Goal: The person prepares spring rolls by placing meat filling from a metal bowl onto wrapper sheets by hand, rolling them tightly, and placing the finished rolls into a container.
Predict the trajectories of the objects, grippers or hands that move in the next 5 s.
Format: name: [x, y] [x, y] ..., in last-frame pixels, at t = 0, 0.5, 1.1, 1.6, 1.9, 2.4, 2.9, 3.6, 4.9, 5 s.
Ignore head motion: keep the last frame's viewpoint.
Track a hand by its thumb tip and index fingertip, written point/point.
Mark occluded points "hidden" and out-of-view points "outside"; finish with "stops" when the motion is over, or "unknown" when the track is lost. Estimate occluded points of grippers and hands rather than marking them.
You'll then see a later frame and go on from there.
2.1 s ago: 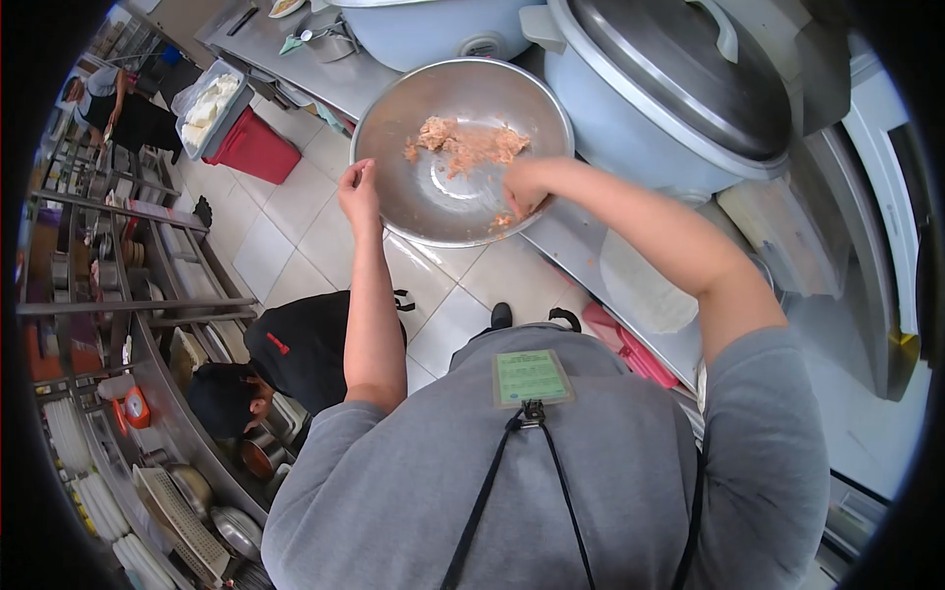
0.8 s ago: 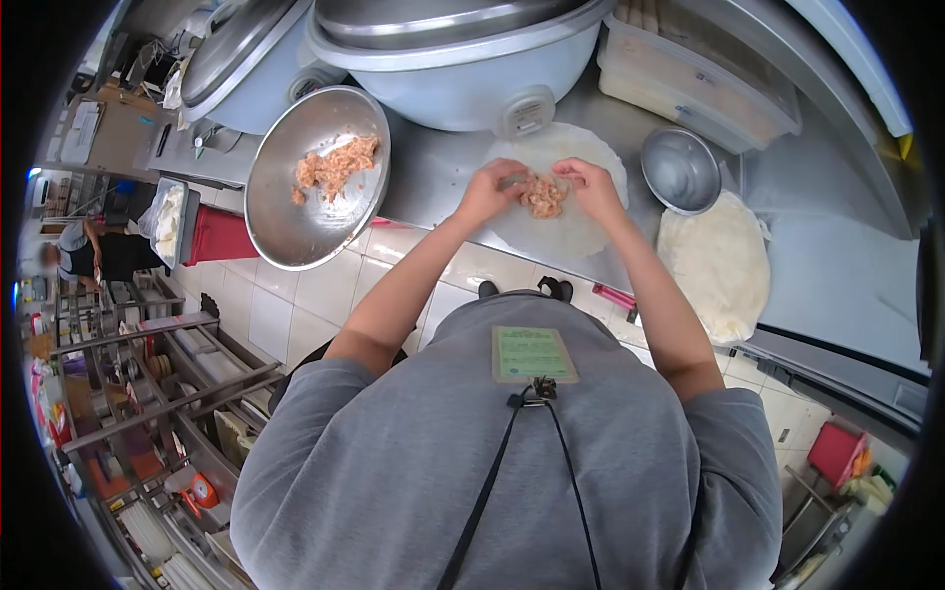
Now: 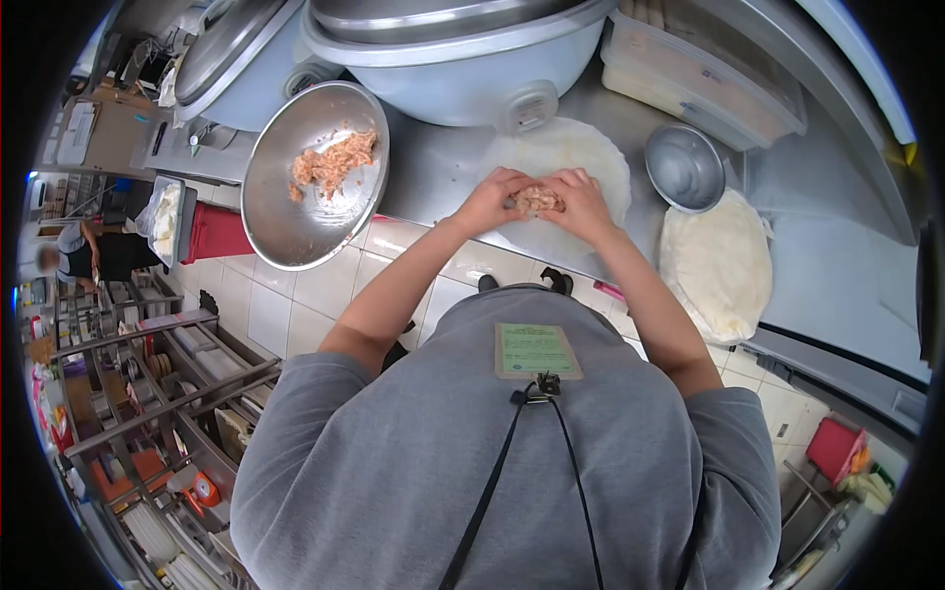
portion of meat filling: [537, 199] [534, 193] [514, 189] [505, 186] [502, 186] [494, 188] [518, 192] [543, 188] [562, 194] [564, 194]
left hand: [525, 208]/[533, 183] [521, 194]/[525, 186] [505, 199]/[507, 175] [504, 192]/[504, 183] [497, 196]/[499, 187] [496, 195]/[494, 188] [515, 192]/[514, 187] [541, 195]/[542, 185] [577, 200]/[579, 189] [576, 200]/[578, 187]
right hand: [545, 211]/[543, 190] [541, 202]/[538, 195] [520, 197]/[521, 185] [510, 193]/[512, 183] [509, 193]/[508, 177] [500, 199]/[496, 181] [520, 202]/[521, 182] [549, 202]/[549, 182] [577, 204]/[581, 195] [580, 208]/[584, 199]

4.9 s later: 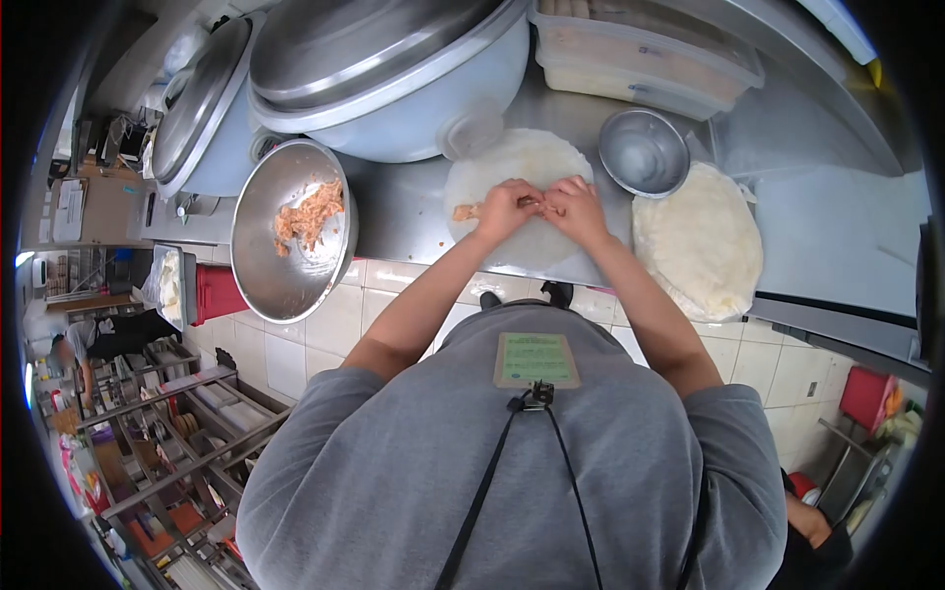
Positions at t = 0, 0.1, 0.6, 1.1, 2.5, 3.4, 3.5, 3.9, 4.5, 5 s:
portion of meat filling: [524, 206] [526, 205] [540, 205] [538, 207] [521, 207] [517, 208] [517, 209] [524, 208] [520, 210] [505, 208]
left hand: [539, 209]/[539, 198] [539, 209]/[538, 197] [554, 209]/[551, 202] [563, 211]/[566, 198] [576, 212]/[576, 204] [280, 239]/[274, 236] [319, 207]/[308, 200] [528, 220]/[532, 183] [553, 217]/[561, 178] [477, 221]/[473, 190]
right hand: [541, 214]/[544, 203] [545, 216]/[548, 206] [558, 217]/[561, 201] [581, 219]/[580, 198] [590, 207]/[589, 200] [570, 209]/[567, 196] [566, 218]/[561, 196] [542, 220]/[538, 199] [572, 221]/[569, 198] [527, 222]/[522, 196]

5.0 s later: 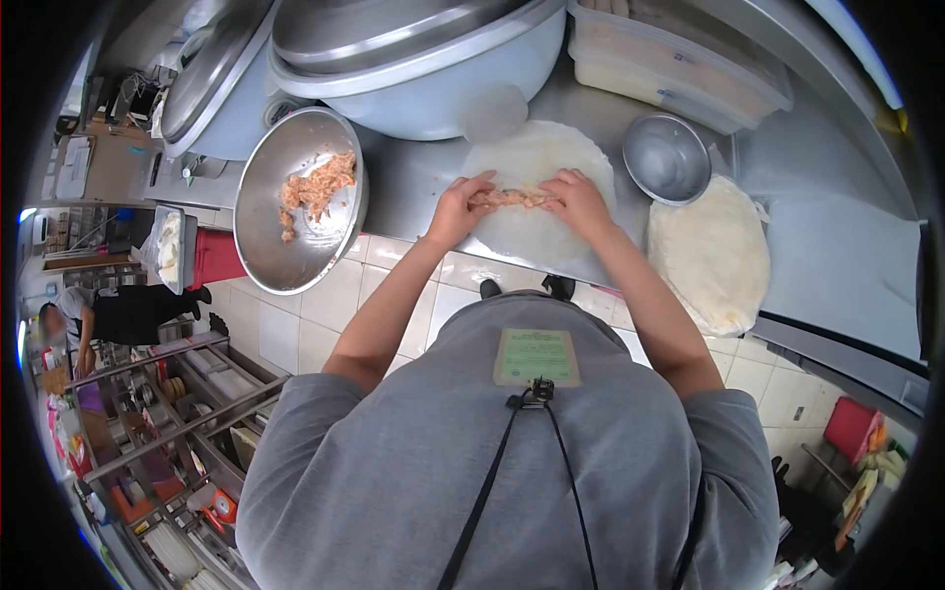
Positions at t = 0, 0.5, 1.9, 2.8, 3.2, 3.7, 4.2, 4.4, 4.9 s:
left hand: [492, 208]/[491, 175] [520, 202]/[517, 193] [477, 208]/[477, 174] [517, 210]/[518, 195] [480, 211]/[477, 198] [530, 167]/[528, 162] [539, 171]/[528, 159] [543, 177]/[527, 152] [546, 177]/[535, 154]
right hand: [542, 214]/[540, 187] [522, 204]/[525, 195] [572, 260]/[568, 249] [575, 186]/[577, 167] [580, 216]/[583, 205] [518, 209]/[516, 201] [485, 218]/[476, 193] [474, 225]/[471, 195] [557, 223]/[560, 211]

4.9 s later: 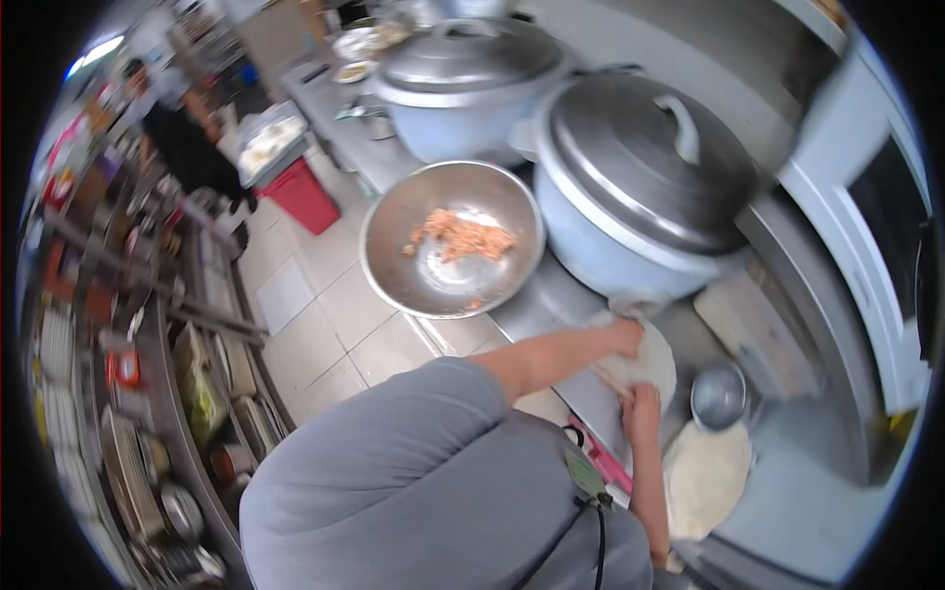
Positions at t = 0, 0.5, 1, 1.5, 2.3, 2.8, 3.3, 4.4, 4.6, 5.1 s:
round wrapper sheet (spring roll): [632, 369] [619, 366] [621, 366] [618, 366] [621, 369] [619, 371] [629, 363] [638, 354] [621, 375] [614, 378]
left hand: [630, 360]/[631, 337] [648, 387]/[643, 368] [645, 385]/[647, 365] [576, 368]/[606, 341] [583, 342]/[581, 338] [602, 383]/[609, 378] [609, 370]/[627, 353] [623, 358]/[635, 345] [607, 375]/[619, 366] [598, 380]/[611, 370]
right hand: [624, 399]/[632, 393] [629, 412]/[638, 400] [634, 420]/[644, 409] [623, 404]/[632, 397] [653, 410]/[656, 405] [612, 392]/[616, 383] [632, 387]/[641, 371] [647, 374]/[651, 363] [629, 393]/[634, 383] [688, 412]/[707, 422]

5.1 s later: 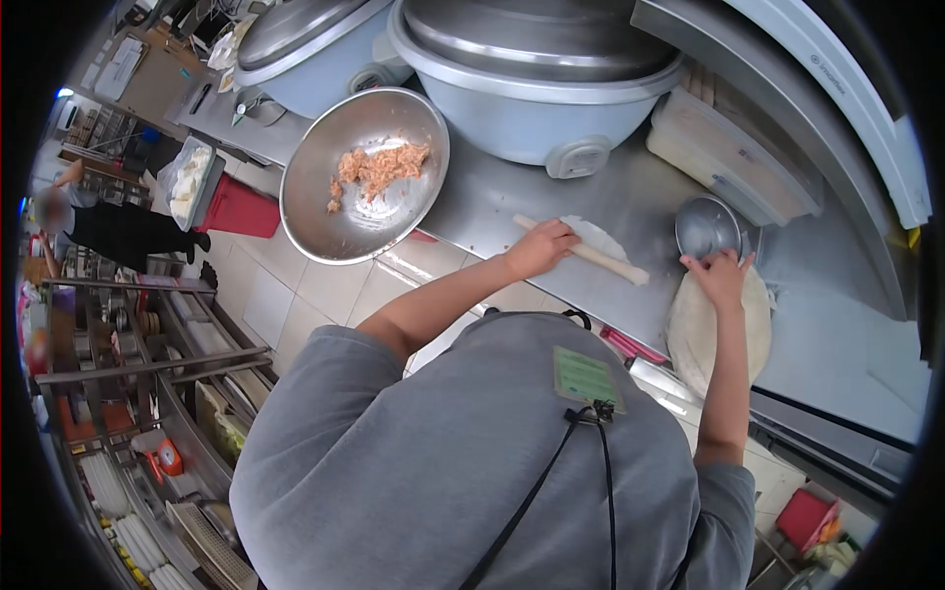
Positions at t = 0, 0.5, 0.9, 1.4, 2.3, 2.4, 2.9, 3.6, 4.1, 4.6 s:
round wrapper sheet (spring roll): [585, 249] [577, 246] [573, 245] [578, 248] [595, 233] [597, 228] [581, 264] [646, 223] [624, 197] [619, 201]
left hand: [568, 256]/[578, 242] [537, 239]/[541, 222] [532, 238]/[540, 225] [537, 240]/[540, 229] [574, 250]/[590, 230] [580, 237]/[595, 217] [566, 271]/[580, 257] [657, 244]/[653, 232] [644, 207]/[639, 206] [659, 214]/[646, 219]
right hand: [681, 263]/[707, 270] [609, 282]/[604, 241] [601, 286]/[590, 236] [595, 284]/[580, 235] [609, 265]/[608, 244] [612, 249]/[613, 228] [601, 282]/[600, 263] [657, 224]/[658, 204] [604, 231]/[629, 199] [595, 260]/[631, 192]

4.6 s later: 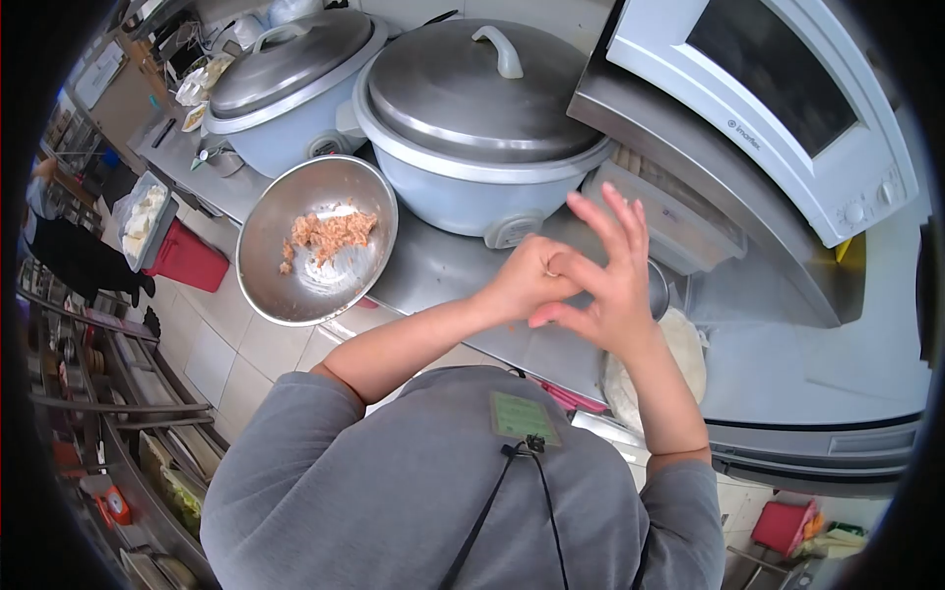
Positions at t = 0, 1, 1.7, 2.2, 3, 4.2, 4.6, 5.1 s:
round wrapper sheet (spring roll): [549, 270] [551, 243] [524, 255] [527, 263] [539, 265] [682, 217] hidden hidden
left hand: [584, 278]/[573, 283] [433, 197]/[460, 190] [554, 257]/[552, 259] [557, 268]/[556, 273] [562, 271]/[562, 271] [399, 283]/[406, 280] [392, 293]/[399, 289] [512, 267]/[518, 271]
right hand: [530, 320]/[559, 262] [590, 246]/[588, 226] [535, 264]/[538, 249] [516, 313]/[536, 262] [527, 313]/[545, 265] [681, 204]/[676, 199] [651, 135]/[652, 131] [697, 297]/[708, 282]

